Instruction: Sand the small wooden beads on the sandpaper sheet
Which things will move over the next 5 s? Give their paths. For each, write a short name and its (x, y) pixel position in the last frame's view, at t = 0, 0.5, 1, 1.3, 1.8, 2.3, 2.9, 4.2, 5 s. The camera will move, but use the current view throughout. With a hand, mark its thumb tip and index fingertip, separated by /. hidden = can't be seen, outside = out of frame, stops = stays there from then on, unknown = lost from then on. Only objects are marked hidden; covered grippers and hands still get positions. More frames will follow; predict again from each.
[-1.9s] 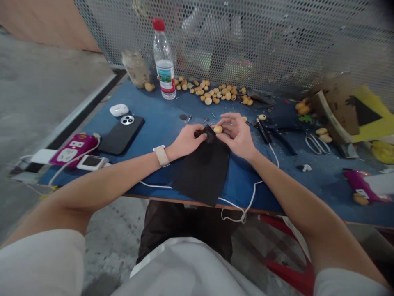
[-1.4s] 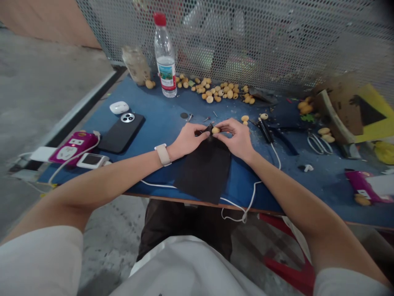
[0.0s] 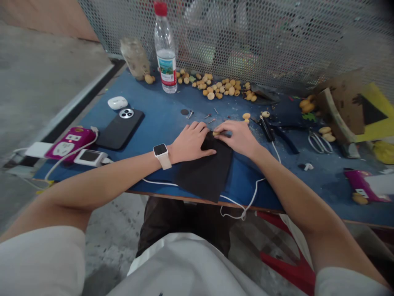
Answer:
black sandpaper sheet: (205, 168) (204, 165) (205, 167) (204, 167) (200, 164) (198, 163) (198, 163) (198, 161) (192, 157)
left hand: (214, 152)/(209, 136) (213, 151)/(209, 136) (214, 151)/(210, 136) (214, 151)/(210, 137) (212, 150)/(211, 135) (211, 151)/(213, 130) (210, 151)/(213, 129) (211, 151)/(214, 123) (209, 151)/(214, 121)

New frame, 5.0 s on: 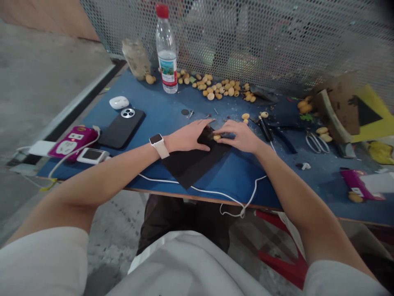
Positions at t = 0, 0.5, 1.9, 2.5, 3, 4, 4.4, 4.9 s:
black sandpaper sheet: (192, 156) (190, 157) (192, 140) stops
left hand: (209, 150)/(214, 121) (212, 154)/(209, 123) (206, 152)/(207, 132) stops

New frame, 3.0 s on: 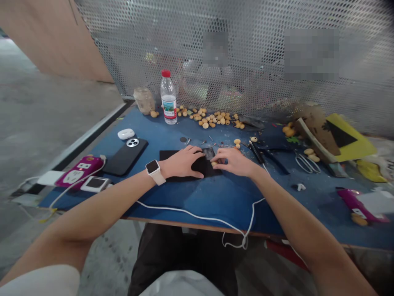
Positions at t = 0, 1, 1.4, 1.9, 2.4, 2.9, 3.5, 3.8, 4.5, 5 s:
small wooden bead: (214, 164) (214, 165) (216, 160) (217, 158) (216, 156) (216, 156) (216, 161) (214, 161) (218, 168) (218, 169)
right hand: (211, 166)/(210, 164) (209, 165)/(208, 163) (210, 163)/(212, 161) (213, 160)/(214, 159) (217, 158)/(210, 156) (215, 157)/(210, 158) (214, 162)/(211, 160) (212, 163)/(211, 161) (213, 171)/(215, 168) (213, 171)/(215, 169)

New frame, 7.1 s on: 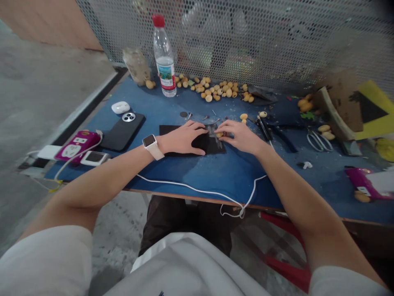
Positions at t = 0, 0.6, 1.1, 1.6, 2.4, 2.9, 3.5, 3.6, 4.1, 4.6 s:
small wooden bead: (219, 135) (218, 137) (218, 142) (217, 137) (217, 148) (218, 139) (215, 141) (215, 139) (217, 147) (217, 136)
left hand: (206, 153)/(208, 133) (200, 147)/(204, 131) (207, 148)/(208, 130) stops
right hand: (217, 137)/(212, 136) (215, 139)/(212, 137) (215, 144)/(215, 142) (214, 143)/(215, 141) (213, 150)/(215, 147) (214, 146)/(216, 143) (212, 143)/(212, 142) (211, 143)/(212, 142) (212, 149)/(212, 147) (213, 140)/(213, 138)

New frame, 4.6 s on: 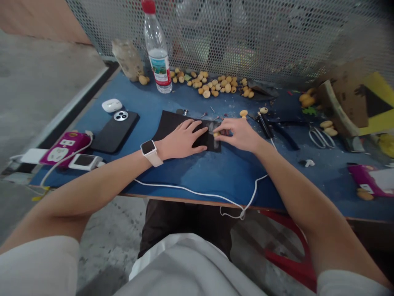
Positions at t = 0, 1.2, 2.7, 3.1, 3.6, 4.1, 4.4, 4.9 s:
small wooden bead: (216, 135) (215, 130) (216, 133) (222, 124) (220, 126) (221, 126) (222, 127) (220, 131)
right hand: (212, 139)/(212, 138) (210, 133)/(211, 131) (212, 139)/(212, 136) (218, 127)/(215, 122) (219, 128)/(215, 126) (220, 128)/(218, 126) (221, 130)/(218, 128) (218, 132)/(214, 130)

